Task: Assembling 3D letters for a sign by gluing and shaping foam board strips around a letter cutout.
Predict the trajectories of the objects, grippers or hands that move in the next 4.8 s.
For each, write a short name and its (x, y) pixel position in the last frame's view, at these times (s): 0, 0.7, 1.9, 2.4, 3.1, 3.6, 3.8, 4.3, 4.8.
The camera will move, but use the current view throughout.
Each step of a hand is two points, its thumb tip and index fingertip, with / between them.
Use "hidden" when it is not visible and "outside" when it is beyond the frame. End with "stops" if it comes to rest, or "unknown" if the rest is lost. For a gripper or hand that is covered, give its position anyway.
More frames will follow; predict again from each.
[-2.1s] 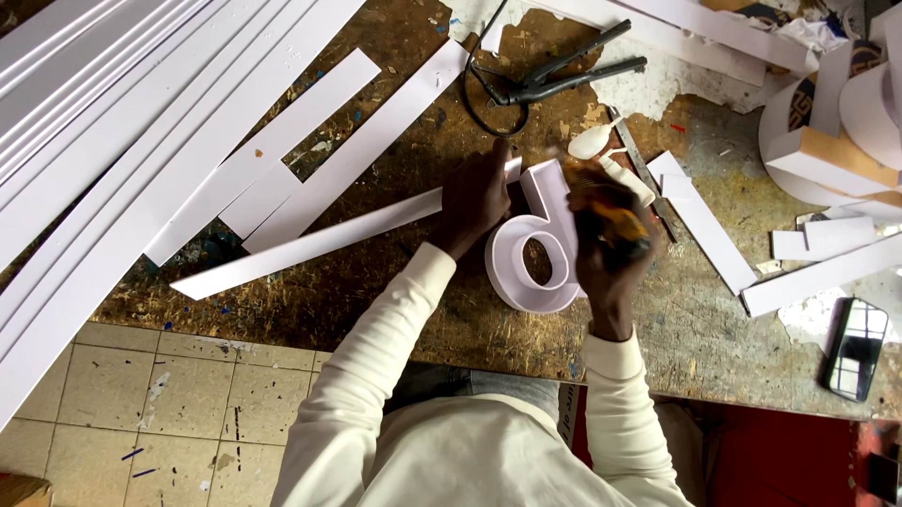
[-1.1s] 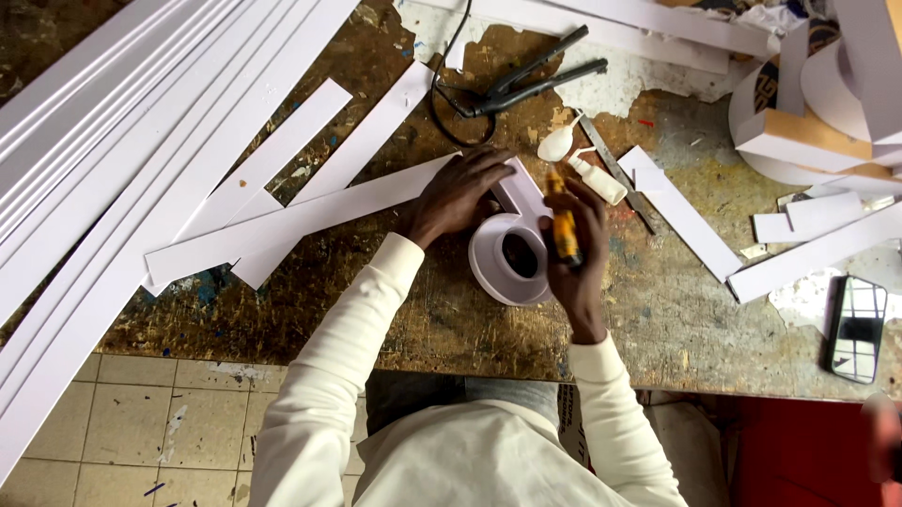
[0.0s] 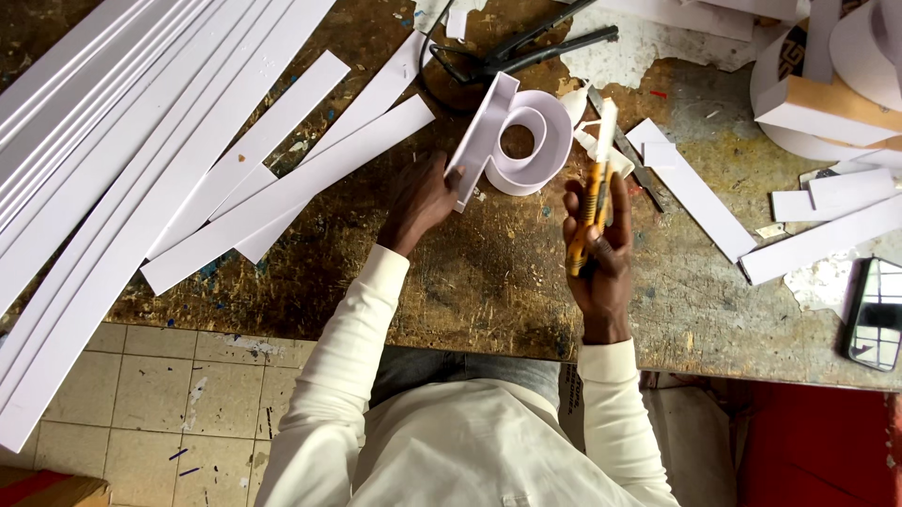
white 3D foam letter: (510, 141) (524, 72) (523, 26) outside outside outside outside outside outside
orange and black utility knife: (588, 218) (656, 202) (727, 117) (704, 136) stops
flat metal file: (629, 155) (629, 155) (629, 155) (619, 138) (550, 124) (487, 138) (501, 109) (515, 98) (502, 127)
left hand: (466, 170)/(448, 174) (457, 149)/(475, 139) (486, 117)/(504, 82) (452, 79)/(492, 76) (435, 39)/(441, 13) (417, 32)/(420, 13) (429, 39)/(421, 25) (442, 34)/(427, 13) (456, 29)/(425, 12)
right hand: (596, 223)/(614, 172) (682, 195)/(636, 206) (662, 159)/(668, 153) (634, 179)/(635, 165) (562, 175)/(556, 148) (498, 191)/(496, 148) (499, 171)/(501, 127) (506, 163)/(516, 112) (504, 180)/(509, 135)

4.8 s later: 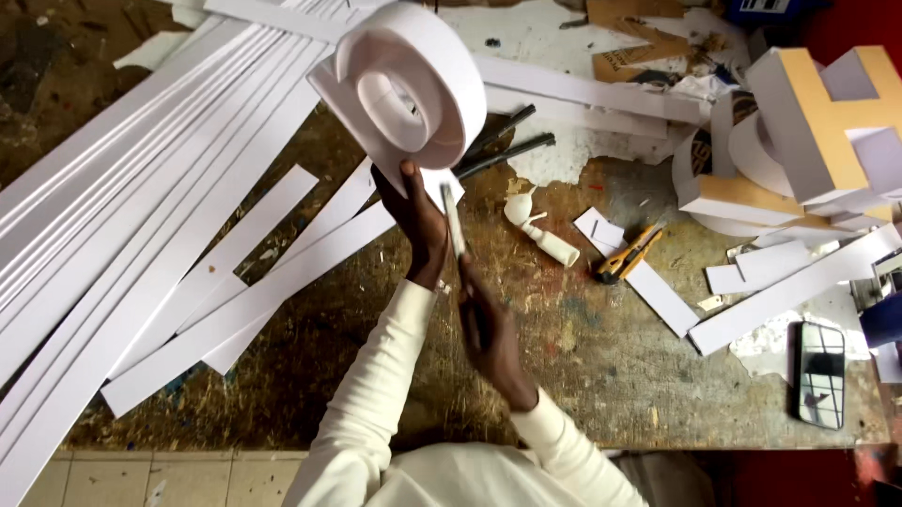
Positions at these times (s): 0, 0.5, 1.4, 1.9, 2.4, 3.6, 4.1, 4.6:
white 3D foam letter: (402, 101) (411, 116) (451, 113) (435, 127) (419, 124) (439, 123) stops
flat metal file: (458, 245) (464, 243) (478, 237) (479, 232) (470, 240) (482, 227) (477, 234) (473, 239)
left hand: (411, 165)/(384, 147) (420, 177)/(382, 157) (455, 179)/(413, 161) (438, 184)/(397, 160) (433, 178)/(394, 159) (442, 177)/(392, 153) stops
right hand: (463, 292)/(465, 252) (465, 279)/(461, 239) (479, 278)/(480, 241) (472, 273)/(476, 235) (467, 278)/(470, 242) (478, 271)/(481, 234) (476, 270)/(476, 237) (474, 275)/(474, 240)

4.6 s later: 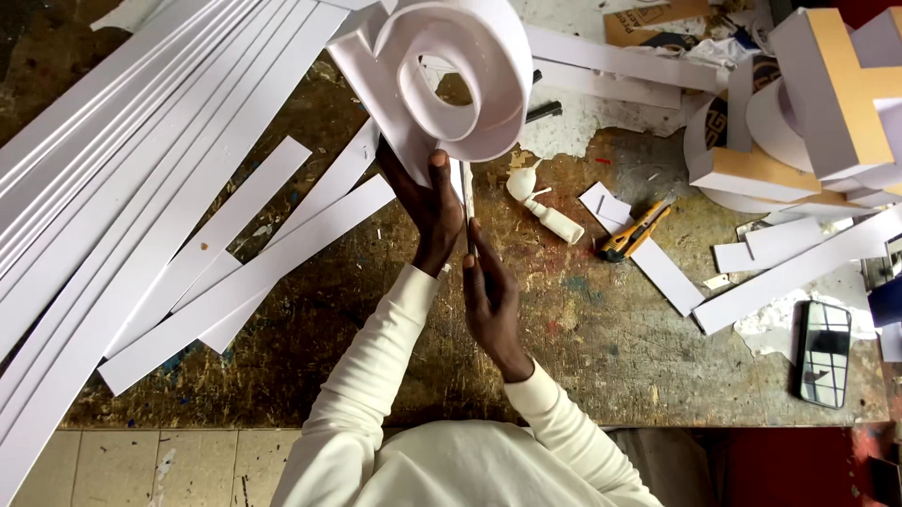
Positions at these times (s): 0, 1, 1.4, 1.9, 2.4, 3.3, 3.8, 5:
white 3D foam letter: (437, 87) (425, 89) (461, 77) (481, 96) (498, 111) (471, 100) (440, 68) (447, 68)
flat metal file: (469, 218) (473, 204) (486, 212) (487, 233) (498, 240) (481, 212) (475, 208) (479, 198)
left hand: (441, 158)/(387, 124) (434, 148)/(383, 127) (459, 135)/(447, 113) (447, 145)/(467, 144) (474, 150)/(469, 141) (454, 144)/(455, 140) (430, 119)/(426, 113) (433, 117)/(423, 112)
right hand: (470, 256)/(470, 219) (471, 246)/(474, 209) (482, 258)/(493, 216) (478, 274)/(486, 233) (491, 284)/(496, 248) (471, 271)/(479, 231) (466, 249)/(473, 211) (469, 243)/(476, 205)

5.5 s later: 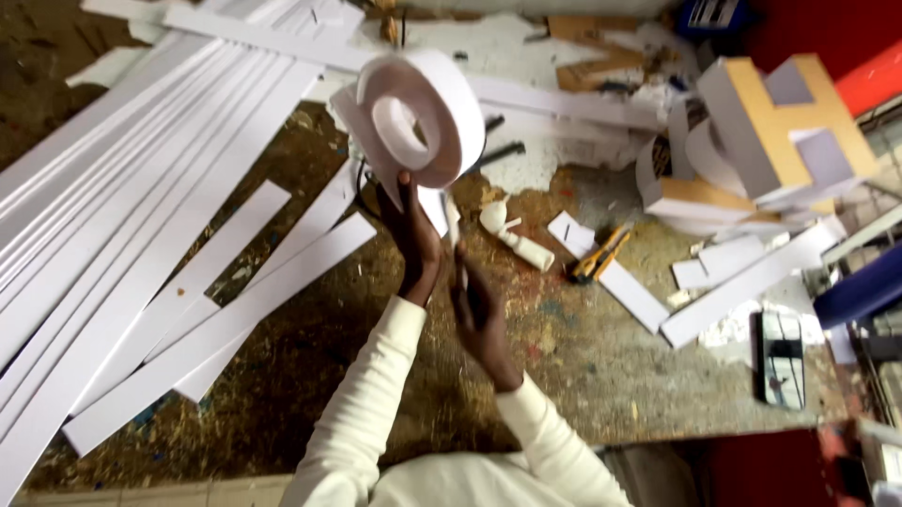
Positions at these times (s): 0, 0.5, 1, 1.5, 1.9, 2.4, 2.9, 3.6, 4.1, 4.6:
white 3D foam letter: (411, 130) (413, 113) (430, 126) (428, 116) (426, 116) (432, 123) (421, 113) (427, 120) (411, 123) (413, 114)
flat metal file: (457, 245) (454, 257) (461, 248) (468, 227) (461, 238) (469, 237) (459, 253) (466, 246) (451, 244) (462, 230)
left hand: (406, 170)/(396, 164) (408, 164)/(391, 158) (420, 171)/(401, 160) (419, 165)/(394, 152) (416, 164)/(390, 154) (424, 165)/(403, 161) (417, 164)/(398, 159) (420, 171)/(402, 163) (406, 159)/(366, 159) (408, 157)/(389, 154)

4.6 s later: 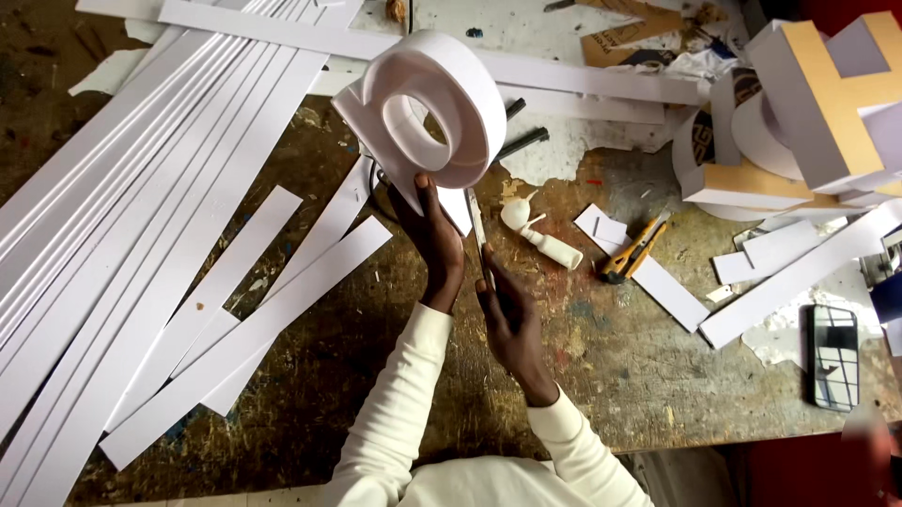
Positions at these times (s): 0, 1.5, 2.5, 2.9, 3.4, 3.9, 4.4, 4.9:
white 3D foam letter: (423, 121) (417, 156) (385, 104) (391, 101) (372, 109) (350, 101) (366, 109) (355, 109)
flat metal file: (481, 244) (454, 262) (462, 240) (461, 218) (452, 233) (479, 210) (448, 208) (447, 221)
left hand: (419, 171)/(400, 164) (405, 182)/(382, 174) (391, 163)/(386, 153) (385, 164)/(377, 157) (368, 167)/(359, 148) (349, 166)/(371, 137) (363, 147)/(399, 147) (363, 151)/(393, 149)
right hand: (479, 284)/(484, 249) (456, 299)/(453, 262) (468, 273)/(472, 230) (458, 273)/(460, 232) (455, 288)/(453, 246) (475, 253)/(480, 212) (448, 266)/(451, 221) (458, 278)/(448, 238)

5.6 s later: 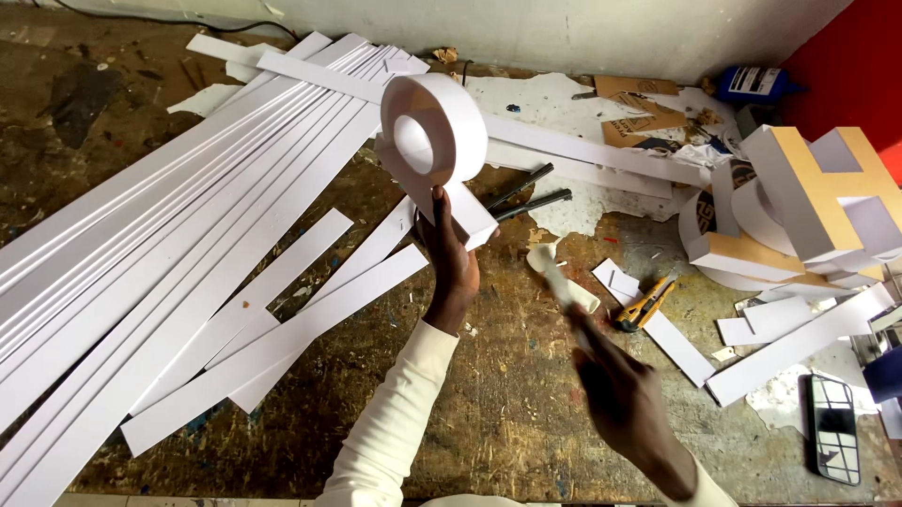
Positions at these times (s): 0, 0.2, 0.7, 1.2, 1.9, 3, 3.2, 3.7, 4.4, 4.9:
white 3D foam letter: (434, 148) (438, 153) (432, 142) (427, 152) (440, 139) (445, 138) (451, 136) (473, 139) (446, 193) (427, 183)
flat metal file: (569, 303) (600, 349) (485, 260) (480, 231) (490, 237) (502, 269) (504, 283) (528, 271) (494, 316) (491, 346)
left hand: (439, 196)/(421, 188) (442, 203)/(432, 194) (438, 184)/(437, 179) (432, 177)/(427, 182) (443, 188)/(443, 179) (456, 194)/(430, 177) (468, 199)/(432, 182) (477, 215)/(428, 197) (453, 232)/(447, 219) (442, 249)/(409, 222)
right hand: (577, 360)/(579, 313) (600, 396)/(606, 347) (489, 306)/(490, 262) (480, 283)/(479, 244) (492, 289)/(494, 246) (502, 318)/(503, 276) (511, 325)/(510, 284) (525, 328)/(528, 279) (501, 360)/(503, 315) (507, 395)/(500, 345)

